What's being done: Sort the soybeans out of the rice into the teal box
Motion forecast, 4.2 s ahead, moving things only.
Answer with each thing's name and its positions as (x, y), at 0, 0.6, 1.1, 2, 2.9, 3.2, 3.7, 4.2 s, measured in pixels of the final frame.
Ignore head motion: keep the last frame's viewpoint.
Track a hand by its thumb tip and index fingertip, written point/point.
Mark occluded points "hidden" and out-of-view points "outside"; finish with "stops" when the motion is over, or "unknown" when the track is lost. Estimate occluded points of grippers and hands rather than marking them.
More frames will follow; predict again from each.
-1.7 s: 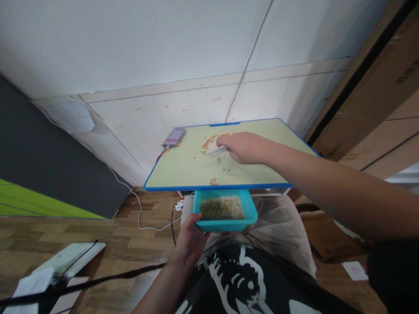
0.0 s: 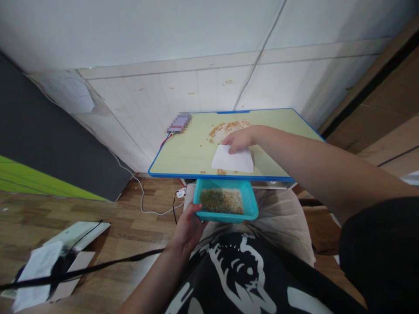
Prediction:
teal plastic box: (225, 201) (225, 200) (225, 200) (224, 201) (213, 203) (221, 203) (233, 201) (244, 203)
folded white paper: (233, 159) (233, 163) (234, 163) (232, 158) (178, 165) (200, 163) (224, 167) (219, 162)
left hand: (203, 205)/(205, 194) (203, 205)/(206, 194) (203, 205)/(205, 195) (202, 206)/(204, 196) (193, 211)/(192, 198) (200, 210)/(202, 199) (212, 204)/(213, 192) (223, 204)/(229, 195)
right hand: (230, 155)/(221, 158) (229, 161)/(223, 161) (231, 161)/(223, 163) (231, 155)/(223, 154) (184, 165)/(181, 169) (210, 168)/(200, 172) (234, 173)/(221, 175) (227, 163)/(224, 164)

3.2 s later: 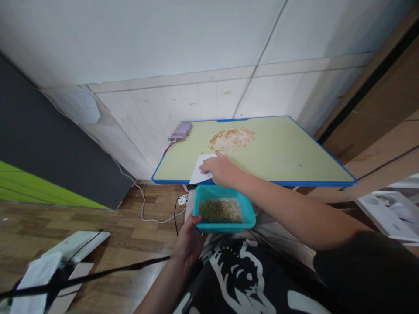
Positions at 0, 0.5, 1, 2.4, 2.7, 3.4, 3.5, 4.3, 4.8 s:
teal plastic box: (223, 208) (234, 206) (245, 207) (242, 205) (242, 205) (244, 206) (245, 207) (244, 206) (239, 205)
folded white paper: (202, 169) (225, 173) (220, 167) (253, 148) (272, 152) (274, 153) (275, 153) (213, 131) (198, 146)
left hand: (203, 216)/(204, 205) (214, 209)/(215, 198) (225, 209)/(230, 201) (223, 212)/(223, 200) (223, 212)/(220, 199) (226, 213)/(224, 200) (226, 214)/(223, 201) (224, 215)/(218, 200) (220, 215)/(214, 201)
right hand: (212, 174)/(202, 178) (235, 179)/(222, 180) (228, 169)/(225, 170) (255, 142)/(249, 143) (274, 147)/(271, 144) (275, 153)/(272, 145) (277, 154)/(272, 146) (219, 127)/(215, 130) (206, 140)/(202, 143)

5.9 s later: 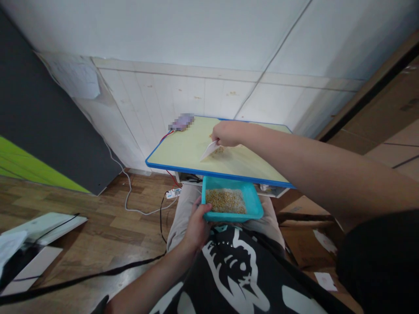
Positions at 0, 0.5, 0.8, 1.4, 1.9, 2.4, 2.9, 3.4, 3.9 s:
folded white paper: (211, 150) (222, 155) (228, 159) (237, 141) (238, 149) (238, 154) (240, 159) (239, 164) (240, 166)
right hand: (221, 142)/(217, 145) (231, 150)/(225, 153) (237, 153)/(231, 158) (244, 138)/(240, 135) (244, 147)/(239, 146) (245, 151)/(240, 151) (246, 155)/(242, 156) (245, 159)/(242, 161) (246, 161)/(244, 163)

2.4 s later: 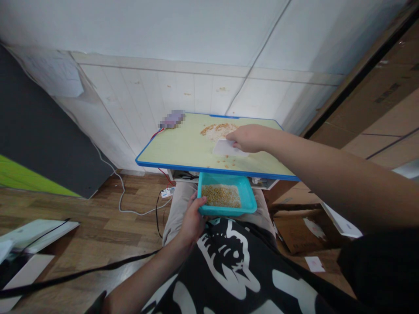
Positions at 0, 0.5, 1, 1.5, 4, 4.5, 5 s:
folded white paper: (229, 149) (230, 154) (230, 159) (231, 160) (252, 147) (243, 146) (243, 145)
right hand: (235, 146)/(231, 146) (236, 150)/(233, 151) (236, 154)/(233, 155) (236, 156)/(234, 157) (256, 144)/(249, 142) (248, 143)/(240, 140) (247, 142)/(240, 139)

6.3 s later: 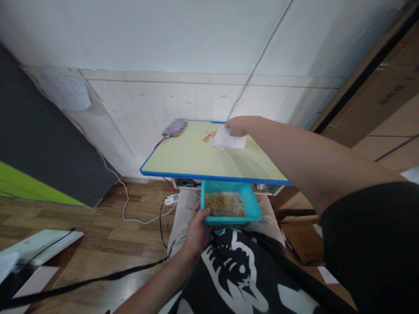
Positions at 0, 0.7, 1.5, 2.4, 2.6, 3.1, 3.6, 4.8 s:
folded white paper: (230, 138) (230, 140) (225, 140) (230, 144) (229, 143) (229, 141) (228, 142) (218, 142)
right hand: (233, 135)/(228, 132) (233, 136)/(227, 135) (229, 136)/(224, 135) (233, 141)/(226, 140) (232, 139)/(227, 137) (231, 136)/(227, 134) (231, 138)/(226, 137) (223, 138)/(217, 137)

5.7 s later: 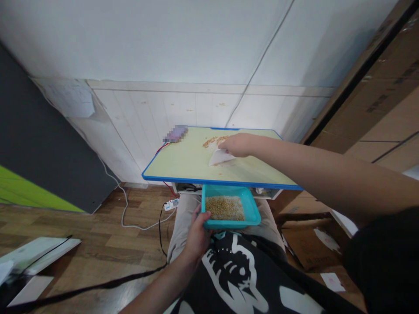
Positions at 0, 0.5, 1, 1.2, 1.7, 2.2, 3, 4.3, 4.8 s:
folded white paper: (221, 157) (226, 162) (229, 163) (230, 164) (245, 143) (263, 154) (250, 161) (244, 169) (243, 170)
right hand: (231, 153)/(223, 153) (238, 156)/(229, 159) (240, 158)/(234, 161) (240, 158)/(235, 162) (251, 140)/(248, 134) (267, 148)/(263, 146) (256, 160)/(248, 160) (246, 167)/(238, 165) (244, 166)/(235, 166)

